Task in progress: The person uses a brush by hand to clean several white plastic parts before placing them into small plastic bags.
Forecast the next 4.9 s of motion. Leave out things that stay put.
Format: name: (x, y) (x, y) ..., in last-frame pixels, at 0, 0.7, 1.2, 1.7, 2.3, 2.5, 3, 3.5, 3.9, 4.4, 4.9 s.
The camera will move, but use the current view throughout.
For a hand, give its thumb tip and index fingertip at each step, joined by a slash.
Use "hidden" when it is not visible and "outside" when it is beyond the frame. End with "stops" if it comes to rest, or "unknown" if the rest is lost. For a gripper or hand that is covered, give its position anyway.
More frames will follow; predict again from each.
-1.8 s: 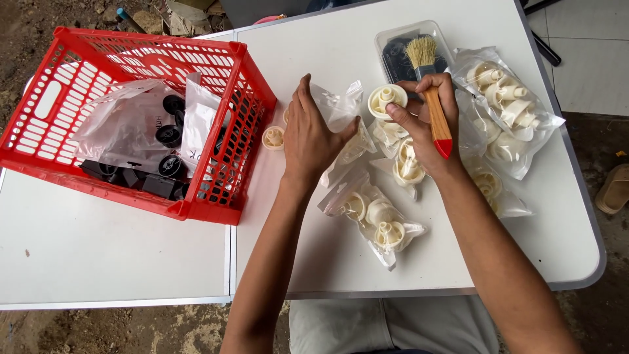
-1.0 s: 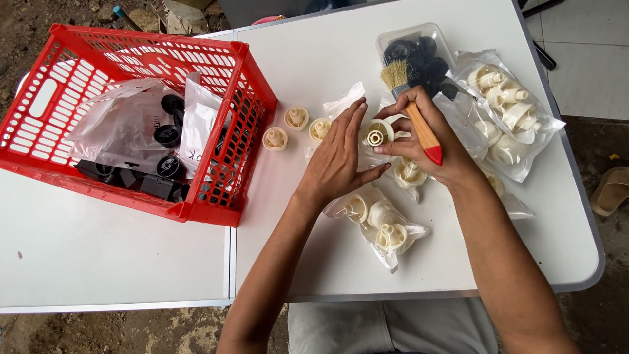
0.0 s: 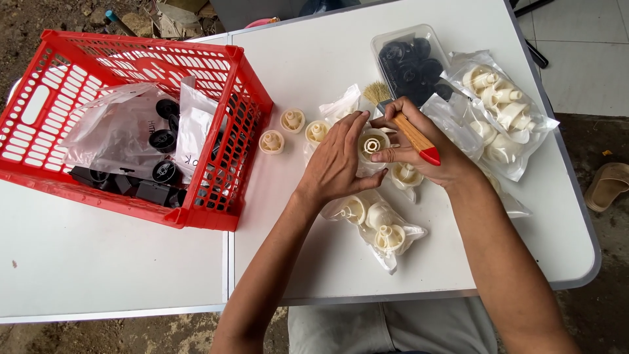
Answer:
wooden brush with red tip: (403, 125) (400, 121) (392, 123) (417, 106) (408, 112) (416, 111) (416, 113) (431, 112) (438, 110) (432, 112) (449, 108)
white plastic part: (372, 145) (368, 147) (362, 145) (355, 142) (346, 129) (352, 131) (359, 134) (378, 149) (380, 150) (382, 153) (387, 144)
clear zip bag of white parts: (368, 160) (368, 156) (364, 147) (359, 138) (356, 120) (358, 118) (362, 127) (380, 147) (382, 145) (382, 150) (390, 143)
left hand: (387, 171)/(368, 112) (380, 174)/(367, 116) (400, 178)/(393, 114) (364, 155)/(353, 126) (363, 125)/(351, 112) (361, 111)/(356, 106) (361, 114)/(358, 112) (360, 113)/(360, 116) (358, 117)/(360, 124) (372, 115)/(372, 113) (341, 101)/(350, 94)
right hand: (376, 156)/(390, 119) (365, 157)/(389, 120) (375, 125)/(387, 116) (389, 127)/(408, 102) (373, 126)/(403, 107) (378, 113)/(410, 101) (375, 117)/(411, 104) (388, 111)/(423, 103) (397, 108)/(432, 101) (384, 109)/(423, 108) (410, 103)/(436, 100)

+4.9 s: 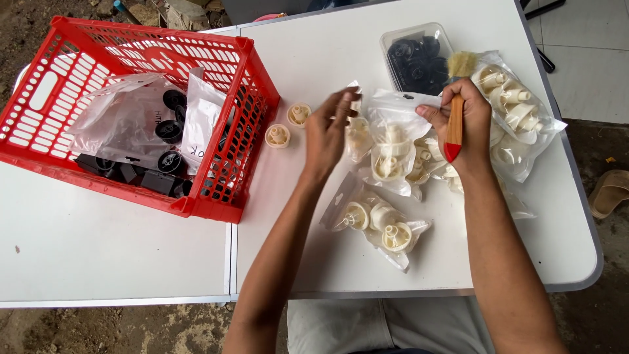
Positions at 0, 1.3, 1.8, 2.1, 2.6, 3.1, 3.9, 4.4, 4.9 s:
wooden brush with red tip: (456, 107) (397, 103) (413, 116) (398, 131) (403, 132) (388, 130) (381, 108) (384, 116) (391, 143)
clear zip bag of white parts: (395, 141) (372, 166) stops
small plastic bag marked 10K: (202, 120) (184, 64) (319, 107) (366, 105) (356, 126) (347, 132) (307, 160) (283, 197) (283, 197)
left hand: (349, 97)/(358, 90) (141, 23)/(144, 39) (274, 104)/(254, 90) (364, 140)/(354, 134) (357, 143)/(359, 147) (353, 151)/(346, 155) (330, 173)/(303, 136) (334, 145)/(322, 124) (347, 142)/(323, 110)
right hand: (417, 101)/(443, 99) (349, 114)/(380, 93) (364, 121)/(402, 108) (352, 149)/(384, 131) (359, 154)/(389, 132) (356, 160)/(378, 135) (356, 107)/(362, 95) (365, 104)/(347, 106) (363, 129)/(355, 123)

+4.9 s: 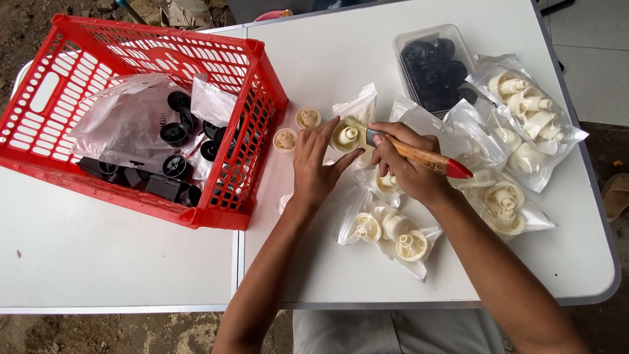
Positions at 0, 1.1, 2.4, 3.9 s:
wooden brush with red tip: (408, 151) (406, 159) (407, 169) (377, 197)
white plastic part: (347, 136) (337, 161) (337, 174) (332, 153)
left hand: (360, 148)/(337, 115) (314, 135)/(352, 135) (332, 144)/(346, 173) (313, 137)/(332, 132)
right hand: (378, 136)/(369, 130) (377, 148)/(368, 143) (374, 152)/(365, 156) (349, 175)/(345, 173)

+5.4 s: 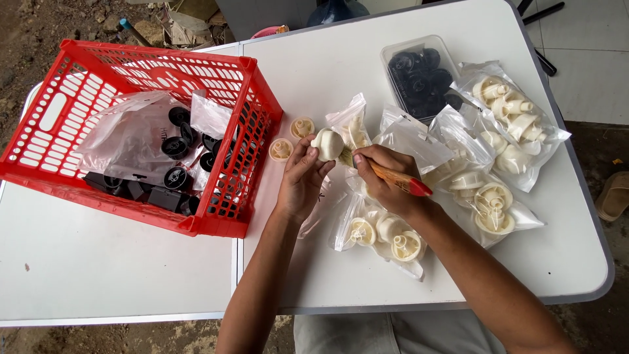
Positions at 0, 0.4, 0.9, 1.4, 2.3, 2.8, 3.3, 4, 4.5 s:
wooden brush with red tip: (383, 173) (374, 186) (375, 180) (373, 186) (384, 175) (383, 174) (381, 171) (394, 167) (394, 168)
white plastic part: (327, 145) (328, 144) (327, 145) (320, 145) (329, 144) (330, 146) (330, 149) (335, 149) (339, 152)
left hand: (313, 150)/(316, 138) (309, 144)/(312, 139) (312, 145)/(322, 133) (311, 150)/(318, 138) (324, 148)/(323, 132) (325, 148)/(318, 133) (336, 156)/(324, 131) (331, 164)/(322, 128) (336, 167)/(316, 121)
right hand: (358, 155)/(353, 157) (346, 168)/(340, 166) (350, 162)/(344, 159) (346, 169)/(339, 168) (356, 158)/(347, 151) (361, 155)/(354, 149) (357, 151)/(351, 152) (369, 147)/(360, 145) (366, 147)/(359, 153)

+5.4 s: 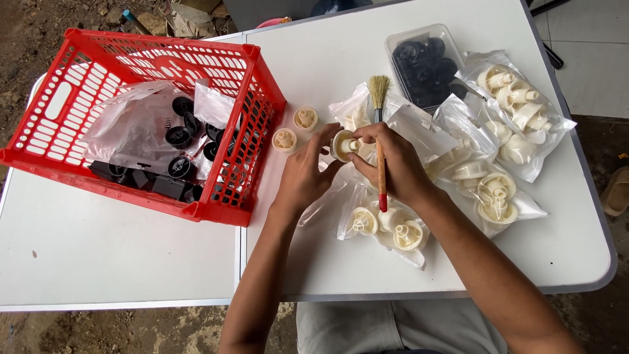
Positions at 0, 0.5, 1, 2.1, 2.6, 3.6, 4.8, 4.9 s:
wooden brush with red tip: (380, 144) (390, 136) (412, 129) (394, 135) (391, 132) (390, 139) (381, 145) (382, 144)
small plastic bag marked 10K: (318, 205) (322, 178) (319, 163) (318, 184) (318, 185) (330, 168) stops
white plastic part: (346, 146) (351, 140) (356, 135) (351, 152) (350, 151) (353, 158) (350, 156) (345, 156)
left hand: (345, 163)/(336, 123) (336, 195)/(309, 162) (342, 173)/(320, 136) (321, 142)/(352, 158) (316, 146)/(349, 160) (358, 180)/(339, 132) (347, 176)/(341, 134) (343, 174)/(336, 136)
right hand: (354, 155)/(368, 146) (358, 145)/(377, 135) (370, 139)/(400, 121) (352, 164)/(379, 130) (363, 145)/(383, 124) (359, 167)/(379, 134) (349, 166)/(365, 137) (348, 164)/(367, 136)

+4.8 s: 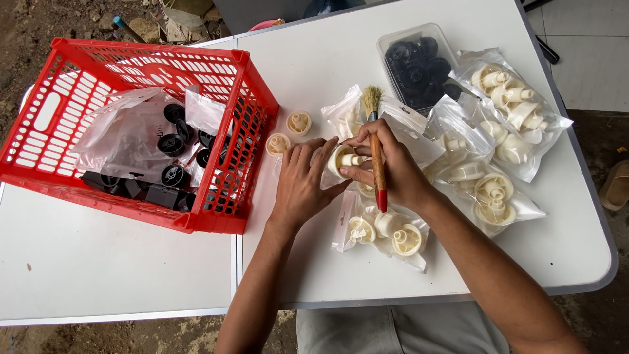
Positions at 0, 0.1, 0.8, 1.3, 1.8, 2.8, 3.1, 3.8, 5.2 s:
wooden brush with red tip: (376, 148) (378, 147) (377, 148) (379, 152) (399, 134) (364, 142) (361, 144) (395, 135) (364, 134)
small plastic bag marked 10K: (324, 172) (321, 172) (321, 174) (319, 172) (310, 165) (298, 181) stops
white plastic part: (345, 160) (341, 160) (340, 166) (336, 170) (355, 149) (326, 163) (325, 166) (351, 157) (326, 158)
small plastic bag with white label: (203, 111) (203, 111) (203, 111) (203, 111) (203, 111) (219, 118) (217, 123) (251, 140) (213, 140)
large translucent plastic bag: (122, 134) (122, 134) (122, 134) (122, 134) (122, 134) (122, 134) (122, 134) (122, 134) (151, 132)
left hand: (343, 180)/(336, 138) (339, 178)/(331, 140) (339, 186)/(329, 146) (352, 177)/(336, 141) (327, 158)/(313, 139) (214, 112)/(205, 113) (211, 107)/(208, 116) (209, 119)/(224, 120) (128, 107)/(126, 99)
right hand: (345, 171)/(360, 141) (344, 169)/(362, 140) (352, 169)/(366, 147) (348, 177)/(368, 147) (364, 147)/(390, 127) (334, 162)/(355, 137) (334, 164)/(352, 142) (360, 153)/(387, 124) (336, 156)/(354, 130)

